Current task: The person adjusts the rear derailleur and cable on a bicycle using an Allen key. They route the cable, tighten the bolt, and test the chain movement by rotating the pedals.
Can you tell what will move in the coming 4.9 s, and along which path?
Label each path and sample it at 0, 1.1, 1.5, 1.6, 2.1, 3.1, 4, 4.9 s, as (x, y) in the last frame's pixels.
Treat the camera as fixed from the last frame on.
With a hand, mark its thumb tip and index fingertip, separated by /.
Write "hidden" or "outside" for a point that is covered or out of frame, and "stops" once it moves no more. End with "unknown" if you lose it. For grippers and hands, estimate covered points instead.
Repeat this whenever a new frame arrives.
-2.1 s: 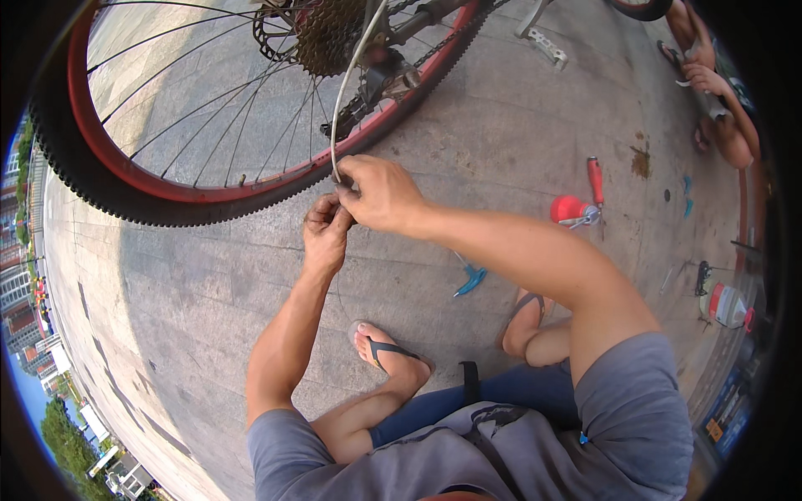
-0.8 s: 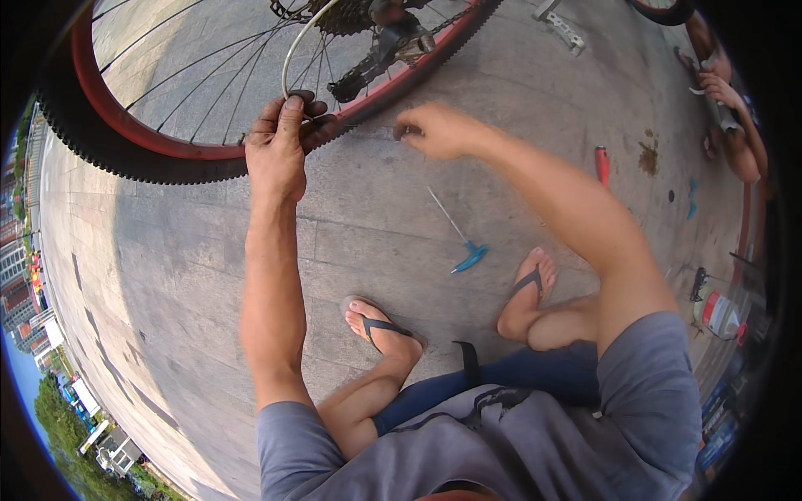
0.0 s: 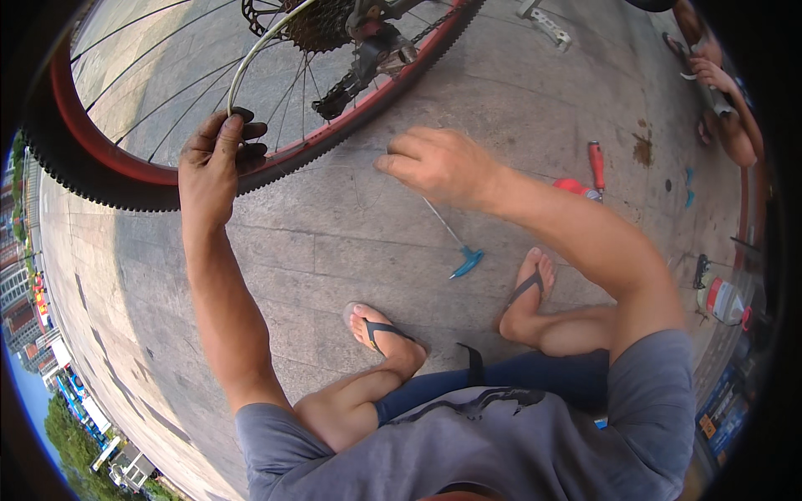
shift cable with white housing: (248, 59) (258, 54) (255, 45) (251, 47) (247, 41) (234, 46) (276, 55) (273, 41)
left hand: (236, 117)/(246, 115) (230, 118)/(241, 114) (222, 115)/(234, 113) (221, 114)/(231, 113) (215, 112)/(226, 111) (202, 130)/(212, 127) (277, 127)/(288, 124) (297, 90)/(305, 97)
right hand: (410, 167)/(396, 159) (335, 146)/(335, 142) (325, 116)/(328, 117) (329, 104)/(333, 106) (335, 124)/(329, 104) (388, 75)/(381, 72) (511, 63)/(514, 48) (455, 69)/(451, 62)

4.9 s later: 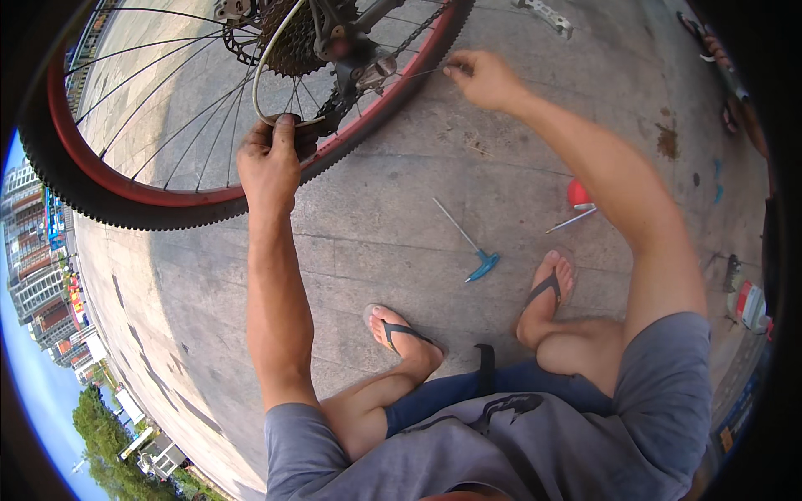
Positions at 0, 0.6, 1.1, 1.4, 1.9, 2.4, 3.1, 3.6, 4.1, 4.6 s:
shift cable with white housing: (259, 69) (280, 72) (293, 75) (290, 79) (294, 77) (293, 80) (282, 89) (281, 86) (280, 76) (285, 84)
left hand: (286, 115)/(296, 119) (310, 135)/(313, 134) (338, 103)/(357, 102) (340, 103)/(360, 101) (347, 113)/(357, 97) (331, 118)/(354, 97) (328, 115)/(341, 110) stops
right hand: (448, 70)/(445, 63) (459, 61)/(452, 56) (451, 91)/(442, 80) (394, 87)/(390, 82) (394, 84)/(391, 81) (443, 64)/(440, 69) (405, 37)/(413, 49) (399, 58)/(403, 68) (392, 100)/(402, 95) (395, 101)/(401, 94)

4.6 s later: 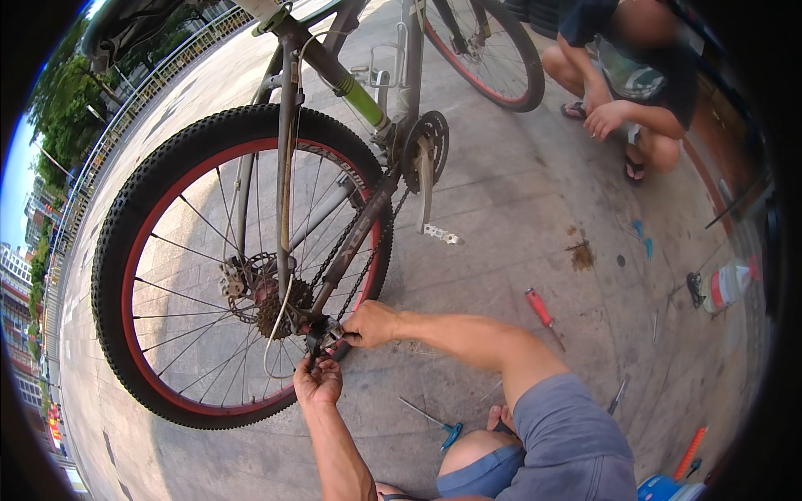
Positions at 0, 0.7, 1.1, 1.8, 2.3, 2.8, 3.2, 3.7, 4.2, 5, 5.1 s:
shift cable with white housing: (271, 336) (273, 344) (263, 346) (250, 345) hidden hidden hidden hidden hidden (272, 366) (270, 367)
black and silver rear derailleur: (322, 333) (324, 337) (322, 335) (322, 335) (328, 345) hidden hidden hidden hidden (315, 355) (315, 355)
left hand: (304, 357)/(311, 352) (309, 358)/(320, 350) (306, 353)/(316, 349) (305, 351)/(315, 348) (304, 348)/(313, 349) (307, 342)/(313, 342) (308, 339)/(313, 338) (308, 339)/(314, 338) (309, 342)/(316, 339) (327, 347)/(319, 343) (327, 347)/(322, 344)

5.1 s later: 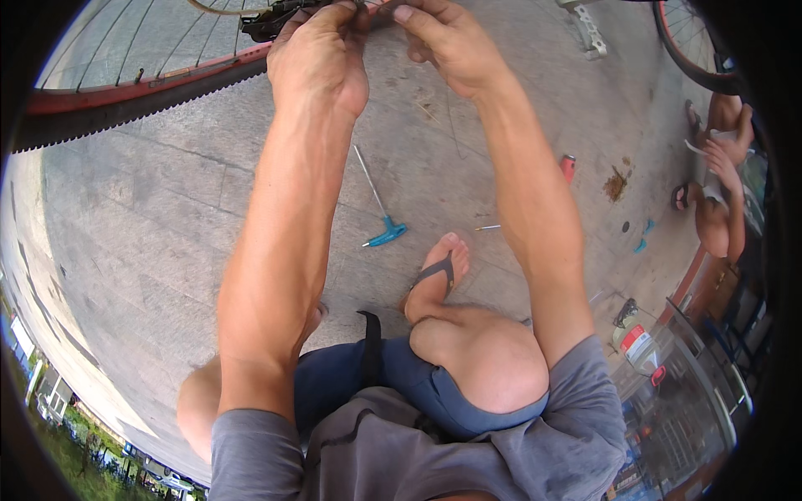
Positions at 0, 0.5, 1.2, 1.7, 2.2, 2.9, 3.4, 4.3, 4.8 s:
shift cable with white housing: (207, 8) outside outside outside outside outside outside outside outside
black and silver rear derailleur: (307, 8) (325, 1) outside outside outside outside outside outside outside
left hand: (341, 6)/outside (342, 5)/(331, 2) (323, 13)/outside (179, 25)/(282, 1) (167, 21)/(282, 7) (174, 15)/(281, 9) (175, 19)/(298, 12) (208, 26)/(278, 18) (311, 12)/(355, 9)
right hand: (392, 12)/(377, 7) (379, 6)/(364, 2) (391, 18)/(374, 9) (377, 12)/(385, 18) (416, 55)/(402, 54) (426, 19)/(402, 13) outside outside outside

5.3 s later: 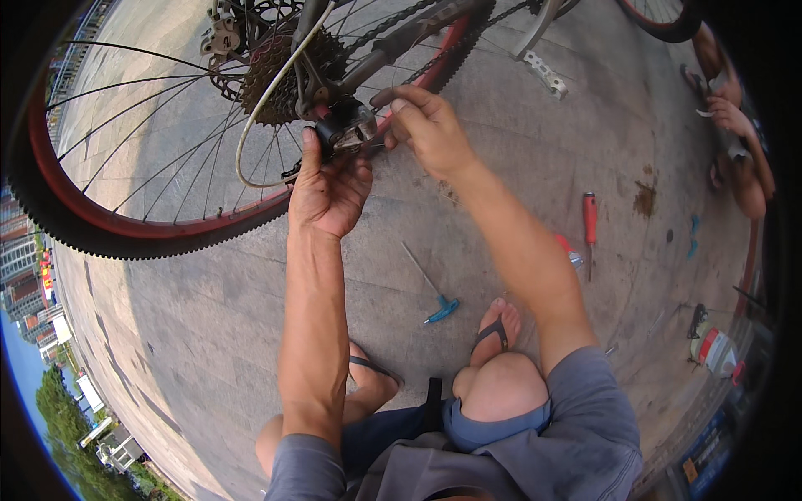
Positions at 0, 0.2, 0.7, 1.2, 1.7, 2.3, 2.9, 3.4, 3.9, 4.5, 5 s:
shift cable with white housing: (248, 127) (246, 130) (243, 130) (242, 126) (232, 127) (239, 131) (245, 128) (255, 120) (252, 131) (241, 141) (241, 141)
left hand: (300, 131)/(346, 133) (301, 131)/(349, 138) (297, 130)/(354, 141) (291, 127)/(358, 153) (297, 124)/(350, 156) (295, 124)/(353, 153) (294, 129)/(343, 151) (300, 136)/(345, 147) (302, 132)/(348, 143) (302, 119)/(345, 127) (306, 118)/(353, 130)
right hand: (395, 102)/(375, 103) (393, 97)/(374, 98) (395, 97)/(376, 100) (394, 100)/(373, 103) (392, 108)/(376, 109) (403, 105)/(387, 102) (401, 100)/(384, 101) (396, 108)/(383, 111) (407, 105)/(397, 106) (439, 283)/(437, 263) (441, 322)/(434, 305)

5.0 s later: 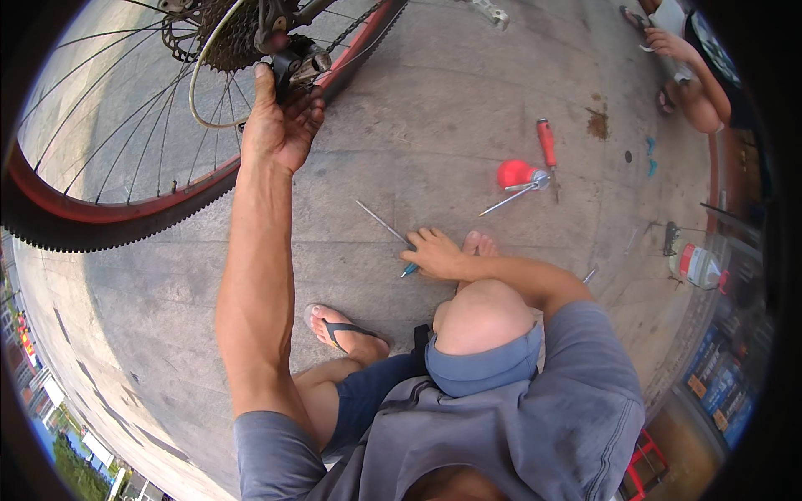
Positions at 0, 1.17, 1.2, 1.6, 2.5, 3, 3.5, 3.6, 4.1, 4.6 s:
blue T-handle Allen key: (401, 239) (381, 166) (374, 167) (365, 176) (339, 185) (354, 177) (359, 174) (358, 175) (353, 172) (344, 166)
left hand: (255, 69)/(301, 78) (252, 70)/(303, 77) (252, 70)/(303, 77) (253, 70)/(304, 80) (253, 73)/(305, 81) (263, 67)/(315, 76) (272, 61)/(324, 74) (271, 65)/(322, 76) (349, 174)/(359, 165) (349, 177)/(349, 167)
right hand: (418, 269)/(408, 253) (414, 184)/(402, 173) (408, 189)/(396, 178) (396, 198)/(384, 187) (366, 205)/(347, 202) (359, 221)/(359, 192) (380, 192)/(367, 207) (378, 190)/(364, 203) (374, 193)/(366, 203) (379, 44)/(374, 31)

